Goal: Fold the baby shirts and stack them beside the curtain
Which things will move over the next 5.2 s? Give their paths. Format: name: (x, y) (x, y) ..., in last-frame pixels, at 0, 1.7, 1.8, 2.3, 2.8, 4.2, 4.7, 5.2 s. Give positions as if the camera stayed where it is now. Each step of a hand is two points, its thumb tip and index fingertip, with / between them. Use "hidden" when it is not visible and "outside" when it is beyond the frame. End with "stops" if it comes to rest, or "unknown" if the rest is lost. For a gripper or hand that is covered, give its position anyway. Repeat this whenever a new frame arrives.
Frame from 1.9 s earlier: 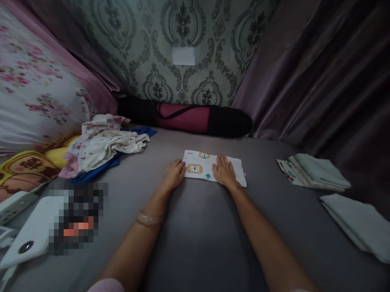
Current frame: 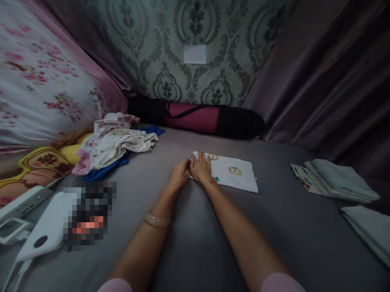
white lion-print baby shirt: (224, 171) (225, 176) (225, 177) (223, 183) (223, 181) (206, 179) (203, 174) (202, 177)
left hand: (187, 166)/(192, 161) (197, 174)/(196, 173) (196, 175)/(196, 174) (215, 175)/(220, 170) (223, 176)/(222, 168) (197, 169)/(198, 168) (187, 167)/(188, 173) (193, 172)/(188, 162)
right hand: (191, 161)/(193, 155) (252, 183)/(255, 188) (252, 185)/(255, 189) (253, 180)/(255, 184) (252, 184)/(248, 177) (207, 168)/(206, 163) (192, 168)/(194, 167) (209, 161)/(205, 160)

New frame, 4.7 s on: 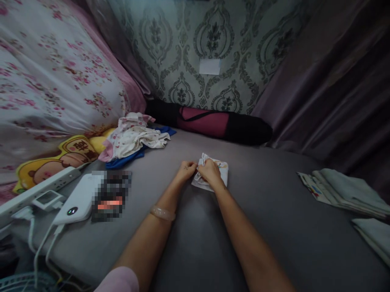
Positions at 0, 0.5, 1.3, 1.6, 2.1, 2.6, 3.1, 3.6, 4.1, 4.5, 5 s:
white lion-print baby shirt: (211, 173) (210, 175) (211, 175) (211, 174) (212, 175) (212, 173) (211, 175) (212, 175) (214, 176) (217, 176) (226, 182)
left hand: (197, 164)/(197, 170) (203, 170)/(197, 161) (200, 171)/(203, 167) (199, 173)/(199, 164) (188, 167)/(189, 167) (197, 166)/(195, 170) (204, 171)/(195, 176) (206, 171)/(201, 173) unknown
right hand: (201, 165)/(203, 166) (218, 160)/(214, 160) (212, 167)/(213, 161) (202, 166)/(204, 159) (191, 172)/(194, 164) (200, 176)/(203, 167) (217, 190)/(214, 177) (260, 172)/(257, 171) (267, 174)/(262, 172) stops

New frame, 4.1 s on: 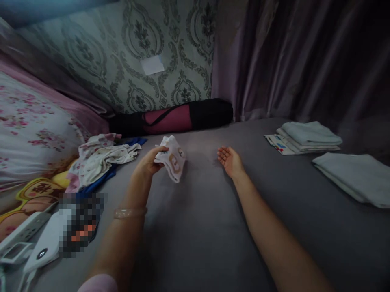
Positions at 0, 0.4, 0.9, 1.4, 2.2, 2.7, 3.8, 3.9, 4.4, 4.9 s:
white lion-print baby shirt: (184, 167) (184, 167) (196, 168) (193, 169) stops
right hand: (228, 147)/(223, 147) (228, 148)/(223, 148) (229, 148)/(223, 149) (228, 149)/(221, 149) (197, 166)/(204, 157) (193, 166)/(197, 156) (176, 167)/(177, 159) (180, 168)/(183, 159) (199, 166)/(205, 158) (199, 163)/(207, 154)

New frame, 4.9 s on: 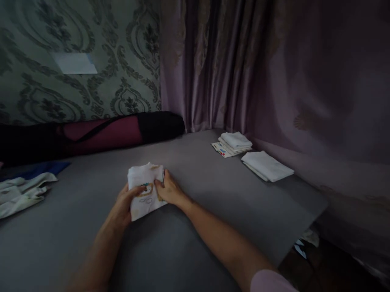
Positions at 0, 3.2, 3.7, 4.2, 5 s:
left hand: (145, 189)/(145, 177) (151, 186)/(151, 185) (153, 188)/(153, 186) (129, 193)/(131, 195) unknown

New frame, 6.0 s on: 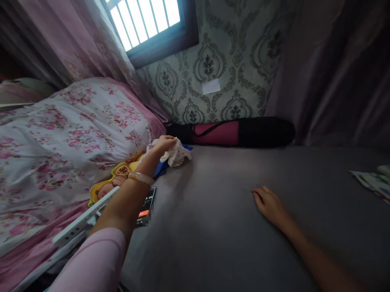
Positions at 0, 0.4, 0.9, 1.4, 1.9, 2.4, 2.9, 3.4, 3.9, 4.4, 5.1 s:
cream patterned long-sleeve baby shirt: (176, 154) (209, 160) (252, 167) (250, 191) (243, 208) (247, 211) (247, 209) (246, 209) (240, 208) stops
left hand: (177, 142)/(177, 140) (207, 134)/(206, 125) (259, 145)/(254, 119) (219, 157)/(219, 156) (223, 181)/(221, 183) (250, 185)/(248, 189) (255, 191)/(255, 185) (252, 190)/(253, 186) (220, 169)/(221, 169) (218, 176)/(219, 178) (221, 178)/(223, 174)
right hand: (255, 194)/(250, 193) (256, 189)/(249, 187) (242, 188)/(244, 177) (293, 177)/(281, 178) (279, 196)/(266, 191) (267, 193)/(260, 181) (263, 193)/(256, 184) (254, 188)/(250, 186) (256, 186)/(252, 189) (263, 182)/(260, 183) (264, 182)/(261, 183)

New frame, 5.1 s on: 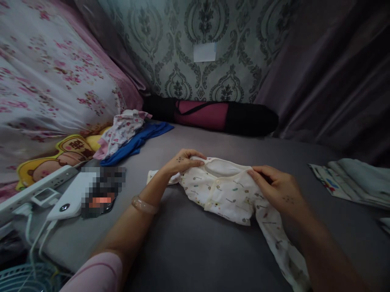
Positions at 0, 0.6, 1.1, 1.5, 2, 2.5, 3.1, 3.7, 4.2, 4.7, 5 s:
cream patterned long-sleeve baby shirt: (219, 191) (219, 191) (221, 189) (219, 189) (224, 171) (248, 135) (253, 153) (250, 150) (242, 149) (248, 142) (252, 144)
left hand: (205, 164)/(207, 159) (207, 160)/(205, 158) (206, 150)/(202, 152) (200, 162)/(198, 157) (203, 129)/(202, 133) (214, 95)/(215, 91) (226, 104)/(219, 111) (228, 105)/(222, 109) (224, 112)/(219, 119) (212, 103)/(211, 109) (209, 89)/(211, 92)
right hand: (251, 172)/(246, 171) (250, 172)/(245, 173) (254, 171)/(248, 171) (253, 170)/(247, 170) (272, 149)/(265, 152) (323, 98)/(310, 97) (308, 112)/(295, 123) (301, 119)/(285, 129) (292, 122)/(281, 131) (293, 102)/(283, 110) (300, 99)/(287, 108)

